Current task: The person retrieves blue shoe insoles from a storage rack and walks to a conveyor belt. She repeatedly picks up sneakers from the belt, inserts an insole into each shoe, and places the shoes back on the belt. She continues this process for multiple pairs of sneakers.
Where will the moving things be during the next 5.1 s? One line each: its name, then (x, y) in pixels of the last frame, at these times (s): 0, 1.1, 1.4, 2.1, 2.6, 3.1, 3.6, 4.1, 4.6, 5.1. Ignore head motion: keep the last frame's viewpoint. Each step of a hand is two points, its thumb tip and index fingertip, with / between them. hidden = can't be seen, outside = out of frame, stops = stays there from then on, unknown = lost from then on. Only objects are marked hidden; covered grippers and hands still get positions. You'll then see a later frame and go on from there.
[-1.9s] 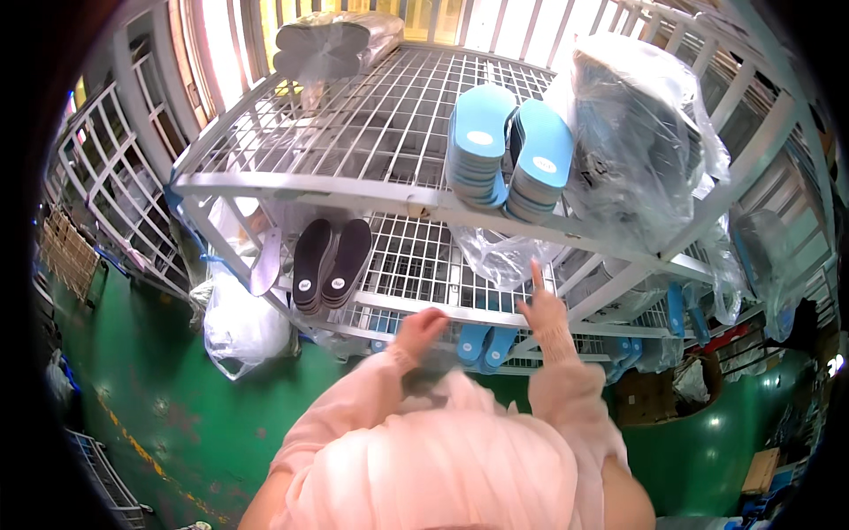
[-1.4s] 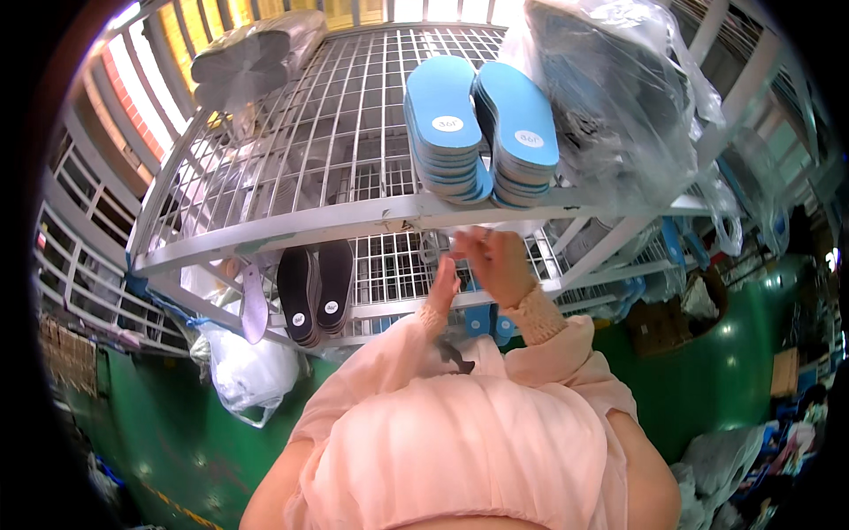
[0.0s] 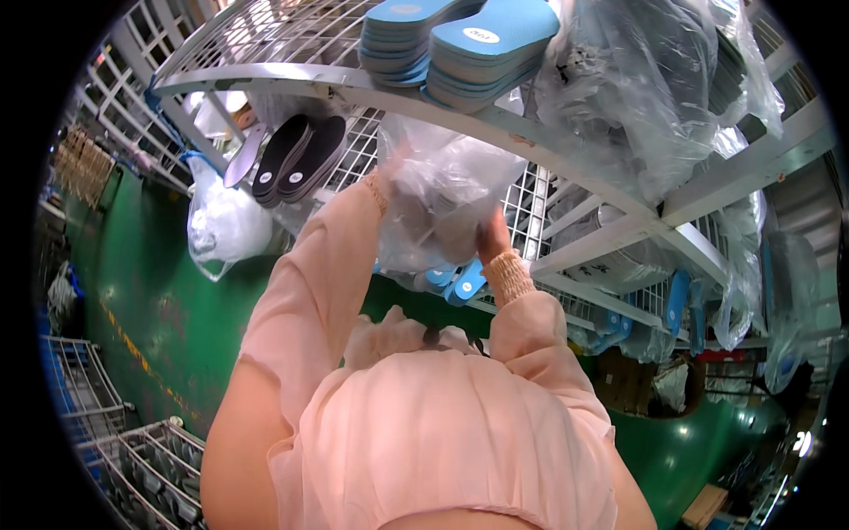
clear plastic bag: (444, 192) (427, 211) (474, 217) (488, 210) (505, 243) (507, 243) (493, 239) stops
left hand: (413, 144)/(425, 147) (437, 193)/(450, 195) (440, 196)/(450, 196) (449, 229)/(467, 204) (442, 280)/(453, 267) (457, 288)/(461, 276) (475, 175)/(485, 183) (495, 146)/(524, 170) (511, 160)/(523, 170) (495, 144)/(504, 158)
right hand: (494, 201)/(475, 198) (544, 209)/(521, 201) (547, 226)/(529, 218) (467, 245)/(477, 247) (522, 268)/(517, 283) (548, 199)/(561, 201) (548, 202)/(534, 200) (567, 187)/(549, 186) (569, 186)/(556, 188) (572, 185)/(559, 181)

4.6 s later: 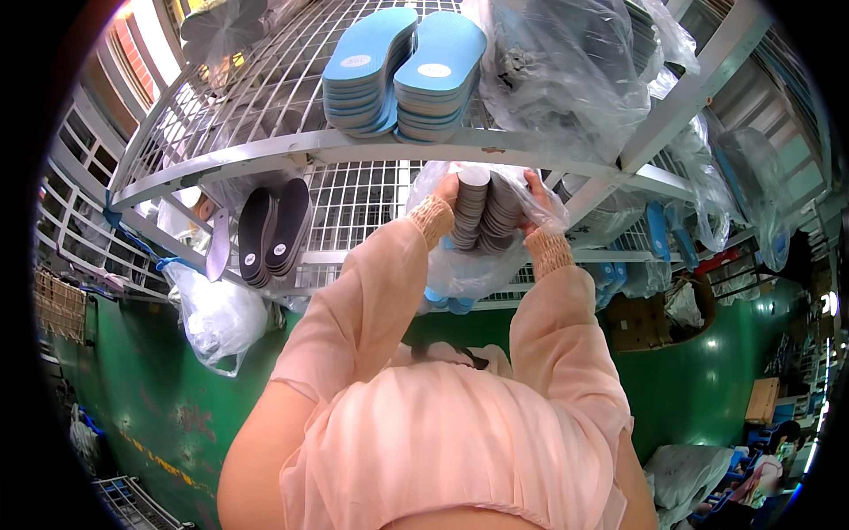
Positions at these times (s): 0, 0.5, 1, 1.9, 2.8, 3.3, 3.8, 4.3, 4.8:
stack of blue insoles: (470, 207) (463, 203) (419, 244) (478, 305) outside hidden hidden hidden hidden
stack of blue insoles: (501, 212) (504, 203) (498, 259) outside outside outside hidden hidden hidden
left hand: (467, 166)/(481, 170) (450, 157)/(462, 166) (434, 218)/(438, 204) (421, 263)/(457, 270) outside unknown
right hand: (529, 170)/(517, 176) (531, 168)/(518, 169) (542, 253)/(530, 236) outside outside outside unknown

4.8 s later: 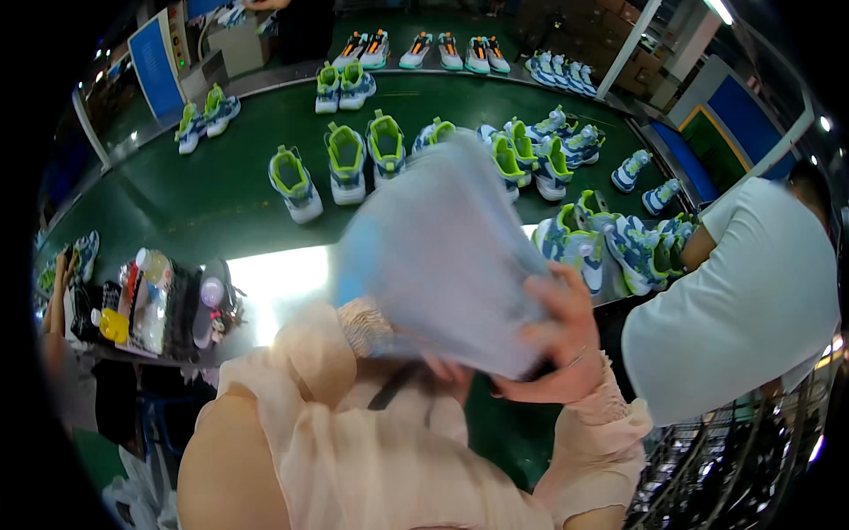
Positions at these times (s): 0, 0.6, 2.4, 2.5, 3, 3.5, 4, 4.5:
stack of blue insoles: (421, 260) (521, 246) stops
stack of blue insoles: (444, 258) (318, 279) (508, 283) stops
blue and green sneaker: (295, 184) (295, 184) (291, 179) (309, 183) (307, 192) (280, 172) (392, 293) (392, 293)
blue and green sneaker: (346, 164) (346, 164) (346, 164) (346, 164) (346, 164) (346, 164) (346, 164) (347, 192)
blue insole: hidden hidden (486, 254) (486, 254) (346, 189) (521, 283) (533, 250) (408, 184)
left hand: (441, 272)/(478, 304) (285, 261)/(311, 248) (321, 202)/(308, 192) (340, 207)/(330, 203) (305, 167)/(304, 175) (274, 162)/(278, 166) (374, 221)/(368, 206) (378, 198)/(374, 185)
right hand: (515, 368)/(527, 323) (292, 277)/(288, 254) (480, 298)/(502, 256) (491, 292)/(507, 255) (375, 221)/(375, 203) (518, 334)/(517, 305) (539, 308)/(541, 278) (443, 215)/(440, 194)

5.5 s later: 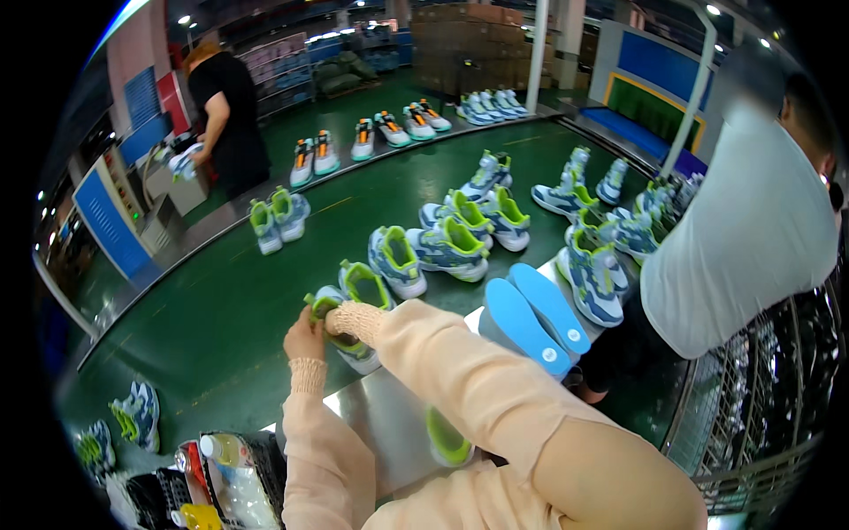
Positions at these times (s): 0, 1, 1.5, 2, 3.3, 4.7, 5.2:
blue and green sneaker: (338, 329) (340, 334) (313, 334) (313, 334) (313, 334) (313, 334) (309, 345)
blue and green sneaker: (366, 288) (366, 288) (364, 305) (372, 322) (354, 315) (359, 322) (342, 313)
blue and green sneaker: (395, 260) (395, 260) (395, 260) (395, 260) (380, 269) (373, 277) (365, 278)
blue insole: hidden (553, 300) (410, 291) (379, 302) hidden hidden hidden
left hand: (317, 319)/(311, 307) (334, 334)/(331, 335) (351, 284)/(340, 286) (352, 294)/(344, 301) (366, 339)/(364, 340) (343, 319)/(344, 325) (299, 352)/(305, 350)
right hand: (325, 330)/(325, 328) (553, 322)/(562, 279) (408, 288)/(421, 295) (378, 313)/(392, 308) (399, 296)/(392, 268) (367, 274)/(367, 268) (350, 378)/(317, 351)

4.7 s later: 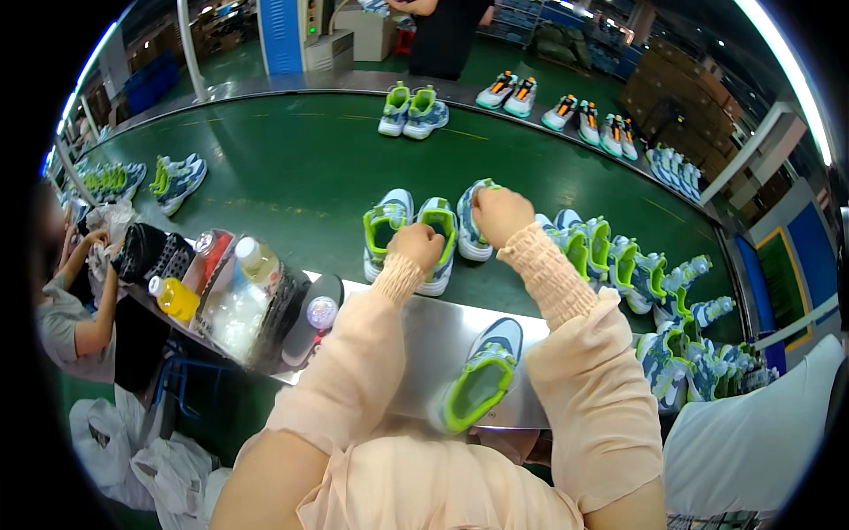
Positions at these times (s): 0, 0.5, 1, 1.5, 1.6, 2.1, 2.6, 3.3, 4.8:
blue and green sneaker: (385, 232) (379, 231) (375, 229) (379, 208) (374, 211) (370, 225) (513, 71) (535, 148) (535, 148)
blue and green sneaker: (435, 245) (428, 227) (423, 231) (423, 231) (418, 230) (415, 231) (546, 89) (562, 158) (562, 158)
blue and green sneaker: (475, 219) (467, 215) (467, 215) (467, 215) (467, 215) (467, 215) (467, 215) (467, 215) (434, 249)
left hand: (425, 232)/(421, 238) (365, 230)/(371, 233) (372, 187)/(373, 202) (372, 203)/(367, 204) (355, 216)/(353, 214) (332, 258)/(324, 258) (242, 345)/(237, 350) (294, 286)/(292, 281) (436, 219)/(418, 220)
right hand: (476, 212)/(479, 208) (391, 283)/(381, 240) (393, 274)/(379, 246) (387, 272)/(382, 249) (379, 277)/(379, 257) (381, 250)/(389, 228) (523, 90)/(532, 76) (631, 268)/(633, 244) (478, 245)/(485, 227)

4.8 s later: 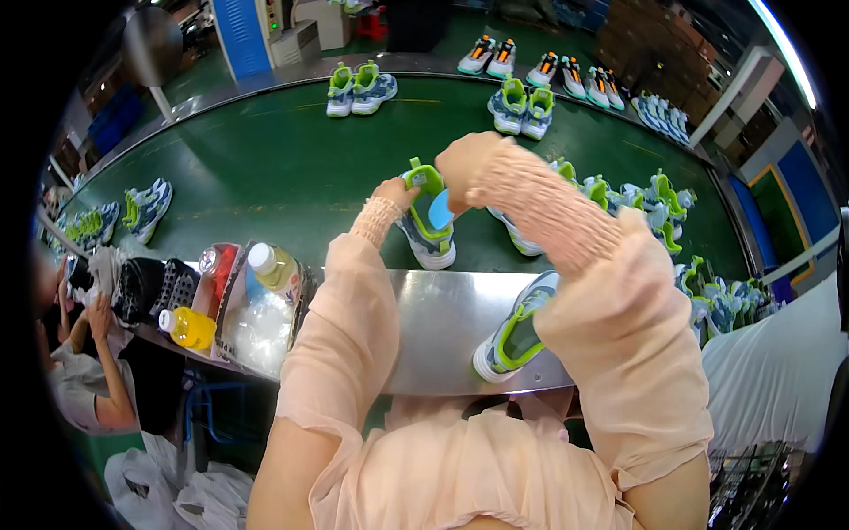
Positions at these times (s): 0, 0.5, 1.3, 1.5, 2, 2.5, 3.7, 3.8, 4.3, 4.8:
blue and green sneaker: (517, 331) (517, 331) (541, 321) (510, 213) (470, 215) (493, 223) (493, 223) (493, 223) (460, 200) (453, 203)
blue and green sneaker: (427, 219) (416, 188) (422, 216) (417, 216) (420, 217) (419, 217) (461, 207) stops
blue insole: hidden hidden hidden hidden hidden (649, 317) (571, 237) (542, 216) hidden hidden
left hand: (425, 188)/(407, 191) (403, 194)/(400, 177) (412, 231)/(411, 227) (398, 222)/(397, 220) (412, 199)/(405, 201) (376, 176)/(390, 181) (299, 330)/(292, 343) (384, 273)/(372, 276) (437, 179)/(426, 175) (437, 197)/(430, 175)
right hand: (471, 207)/(476, 188) (395, 205)/(401, 204) (529, 360)/(540, 343) (523, 280)/(529, 258) (465, 241)/(466, 226) (650, 298)/(659, 279) (573, 232)/(565, 242) (538, 210)/(537, 220) (470, 215)/(468, 207) (453, 216)/(455, 215)

